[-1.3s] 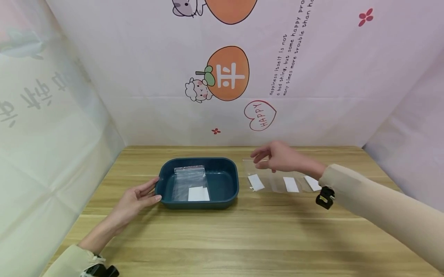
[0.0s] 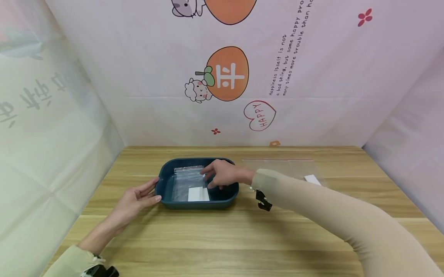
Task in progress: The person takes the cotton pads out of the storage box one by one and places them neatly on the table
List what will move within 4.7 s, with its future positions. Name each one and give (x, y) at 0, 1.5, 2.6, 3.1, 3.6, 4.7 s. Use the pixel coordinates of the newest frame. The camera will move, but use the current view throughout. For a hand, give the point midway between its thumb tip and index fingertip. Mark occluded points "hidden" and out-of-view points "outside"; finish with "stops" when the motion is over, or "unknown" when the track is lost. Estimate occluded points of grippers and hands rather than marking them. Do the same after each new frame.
cotton pad in clear zip bag: (191, 185) (179, 185) (187, 179) (205, 171) (234, 175) (265, 218)
right hand: (209, 180) (189, 178) (194, 176) (213, 166) (244, 171) (275, 210)

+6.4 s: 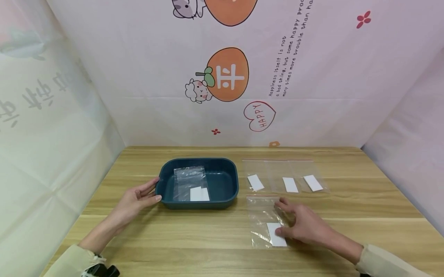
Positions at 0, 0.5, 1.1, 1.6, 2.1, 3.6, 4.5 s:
right hand: (278, 218) (275, 222) (276, 214) (257, 187) (220, 175) (204, 186) (197, 177)

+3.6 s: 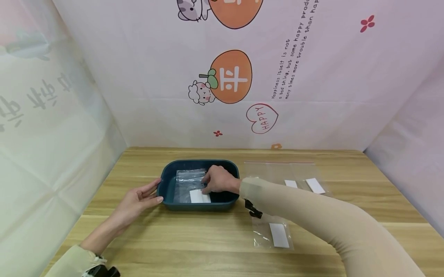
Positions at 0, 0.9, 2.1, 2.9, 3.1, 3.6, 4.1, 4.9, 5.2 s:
cotton pad in clear zip bag: (191, 187) (191, 184) (194, 178) (222, 178) (235, 182) (266, 196) (287, 211) (303, 223) (305, 223)
right hand: (205, 188) (199, 179) (197, 173) (226, 166) (240, 169) (271, 182) (292, 200) (307, 213) (308, 213)

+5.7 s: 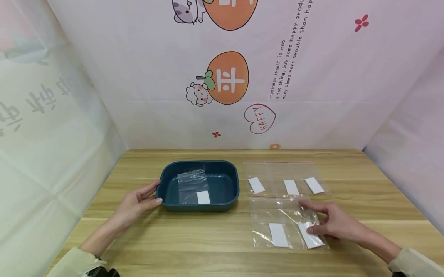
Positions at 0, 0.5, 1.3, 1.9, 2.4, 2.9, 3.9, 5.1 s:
right hand: (306, 215) (308, 219) (307, 223) (278, 193) (232, 176) (208, 183) (207, 187) (199, 180)

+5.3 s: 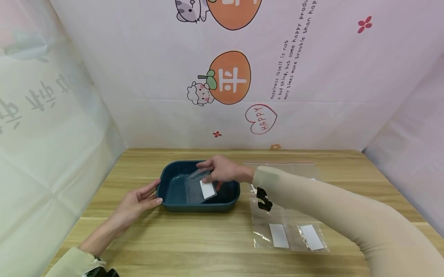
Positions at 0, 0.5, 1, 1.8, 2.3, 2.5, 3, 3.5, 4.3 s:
cotton pad in clear zip bag: (200, 186) (215, 181) (245, 175) (301, 201) (324, 217) (332, 223) (331, 221) (336, 226) (333, 225)
right hand: (203, 175) (218, 167) (250, 164) (305, 189) (330, 204) (334, 209) (336, 213) stops

